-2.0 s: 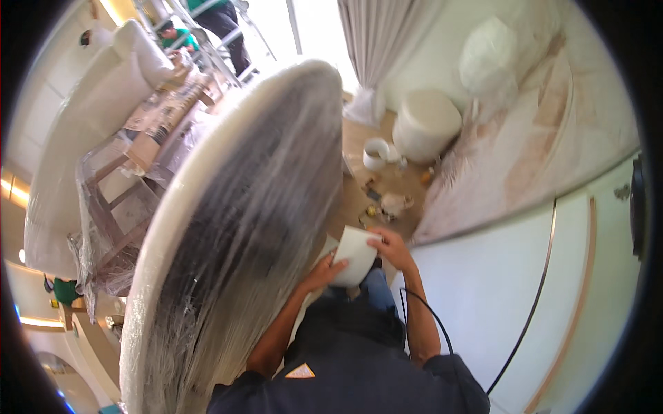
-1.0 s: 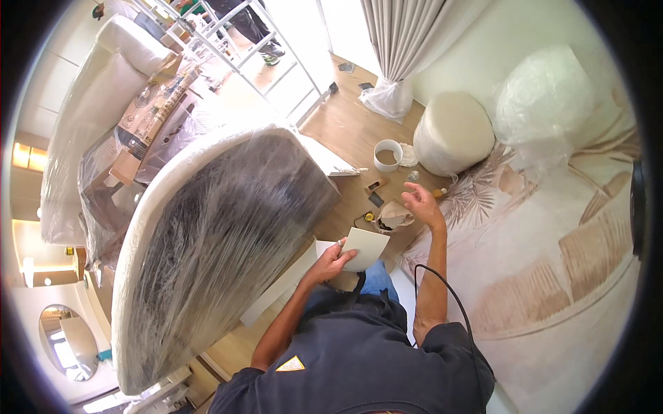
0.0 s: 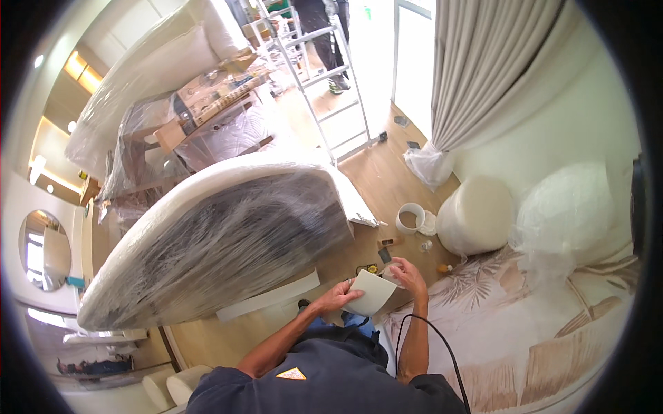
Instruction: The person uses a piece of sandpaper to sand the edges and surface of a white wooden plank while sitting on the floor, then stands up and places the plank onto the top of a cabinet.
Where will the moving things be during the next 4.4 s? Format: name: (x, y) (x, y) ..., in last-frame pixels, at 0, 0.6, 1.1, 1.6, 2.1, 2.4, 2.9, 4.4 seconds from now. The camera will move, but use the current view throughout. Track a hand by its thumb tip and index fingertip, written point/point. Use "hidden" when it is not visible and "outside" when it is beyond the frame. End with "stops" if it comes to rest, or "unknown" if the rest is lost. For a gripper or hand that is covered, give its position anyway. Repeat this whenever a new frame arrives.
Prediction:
white laminate strip: (371, 293) (340, 291) (244, 317) (171, 346) (146, 368) (132, 363) (119, 343) (107, 291)
left hand: (362, 293)/(368, 282) (325, 300)/(330, 285) (236, 320)/(246, 308) (169, 354)/(172, 345) (145, 373)/(144, 369) (131, 368)/(130, 365) (118, 346)/(119, 343) (104, 289)/(107, 287)
right hand: (393, 268)/(394, 259) (353, 279)/(348, 272) (272, 295)/(274, 287) (216, 323)/(220, 318) (179, 341)/(179, 339) (168, 333)/(172, 331) stops

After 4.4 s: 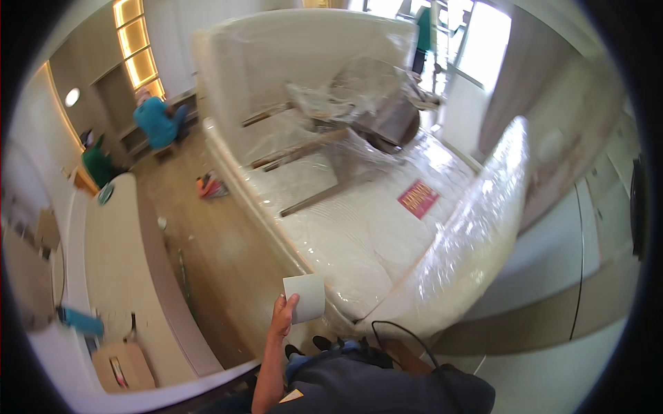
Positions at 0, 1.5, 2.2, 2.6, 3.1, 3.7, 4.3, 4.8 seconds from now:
white laminate strip: (306, 297) (276, 252) (238, 197) (201, 163) (181, 131) (169, 110) (173, 93) (145, 102)
left hand: (296, 295)/(301, 290) (264, 247)/(271, 245) (228, 197)/(233, 198) (199, 163)/(200, 163) (172, 132)/(174, 129) (161, 111)/(162, 110) (158, 99)/(158, 88) (134, 100)/(135, 100)
right hand: (375, 335)/(377, 339) (312, 298)/(311, 297) (237, 190)/(236, 195) (200, 156)/(199, 155) (185, 137)/(190, 134) (171, 129)/(175, 132) (172, 121)/(173, 125) (155, 123)/(157, 127)

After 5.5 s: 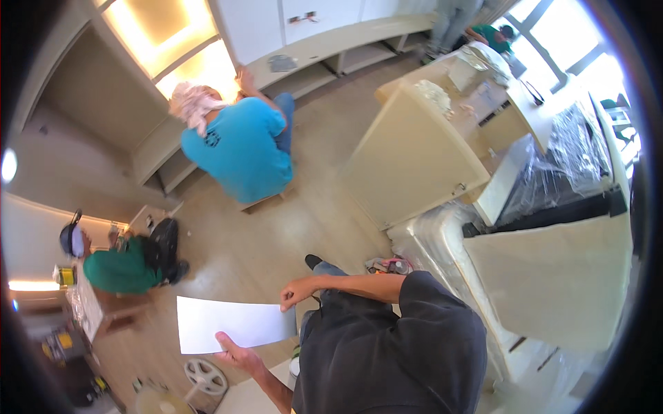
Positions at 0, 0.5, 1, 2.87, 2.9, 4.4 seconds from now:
white laminate strip: (230, 324) (251, 241) (287, 264) (254, 288) (247, 290) (124, 380)
left hand: (217, 334)/(217, 323) (250, 257)/(251, 249) (281, 283)/(282, 272) (244, 322)/(240, 302) (241, 321)/(237, 301) (132, 380)/(128, 372)
right hand: (282, 308)/(288, 305) (315, 266)/(320, 255) (327, 286)/(331, 277) (254, 257)/(251, 249) (235, 252)/(234, 243) (119, 385)/(119, 385)

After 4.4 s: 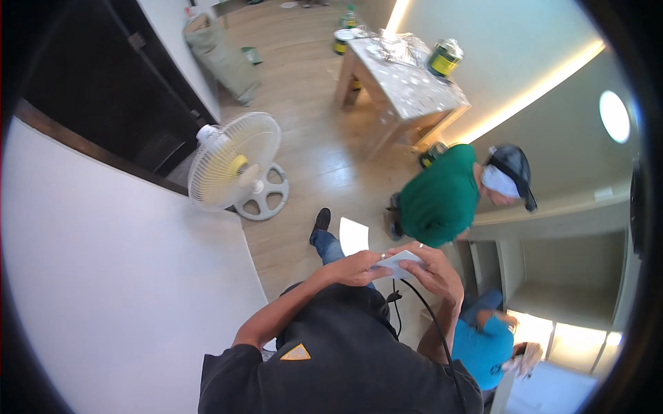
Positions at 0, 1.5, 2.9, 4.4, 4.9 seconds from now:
white laminate strip: (399, 265) (355, 3) (343, 41) (319, 180) (326, 311)
left hand: (389, 273)/(396, 260) (350, 5)/(356, 9) (339, 45)/(336, 53) (325, 174)/(312, 188) (324, 301)/(316, 310)
right hand: (402, 262)/(395, 250) outside (348, 35)/(361, 37) (308, 188)/(307, 205) (334, 327)/(338, 345)

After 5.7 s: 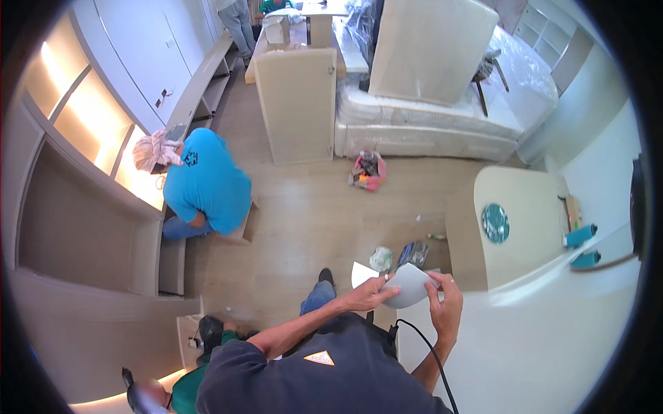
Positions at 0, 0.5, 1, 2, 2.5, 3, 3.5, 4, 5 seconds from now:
white laminate strip: (406, 286) (379, 184) (337, 105) (301, 63) (284, 65) (253, 65) (211, 59) (212, 56) (226, 33)
left hand: (398, 290)/(405, 275) (372, 190)/(378, 187) (335, 113)/(338, 109) (298, 70)/(303, 70) (278, 68)/(284, 68) (246, 69)/(251, 70) (209, 60)/(210, 62) (209, 57)/(211, 58) (223, 32)/(225, 34)
right hand: (429, 285)/(432, 276) (395, 171)/(397, 165) (345, 91)/(344, 87) (313, 43)/(314, 41) (284, 34)/(281, 29) (281, 35)/(277, 30) (252, 30)/(248, 27) (236, 45)/(238, 43) (273, 41)/(277, 38)

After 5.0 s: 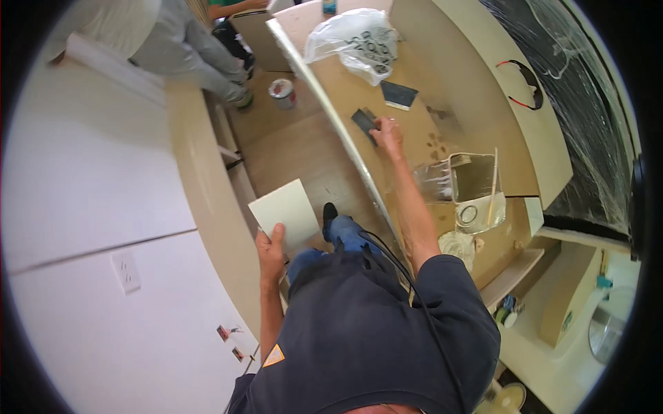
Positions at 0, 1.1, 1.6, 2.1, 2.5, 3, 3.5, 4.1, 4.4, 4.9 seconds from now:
white laminate strip: (286, 214) (324, 111) (314, 125) (316, 139) (318, 145) (322, 117) (337, 135) (362, 142) (360, 122) (337, 75)
dark folded sandpaper piece: (366, 124) (335, 115) (338, 148) (333, 158) (339, 156) (341, 137) (374, 160) (396, 144) (387, 115) (362, 73)
left hand: (277, 224)/(278, 213) (325, 115)/(336, 114) (318, 134)/(328, 135) (325, 171)/(340, 168) (326, 144)/(336, 145) (331, 156)/(340, 159) (344, 131)/(359, 130) (355, 128)/(364, 125) (357, 115)/(368, 109) (358, 116)/(373, 110)
right hand: (371, 131)/(377, 120) (332, 128)/(351, 96) (319, 147)/(350, 134) (315, 160)/(352, 151) (314, 147)/(356, 140) (316, 134)/(360, 133) (355, 153)/(396, 151) (376, 133)/(407, 121) (373, 118)/(403, 103) (344, 72)/(386, 51)

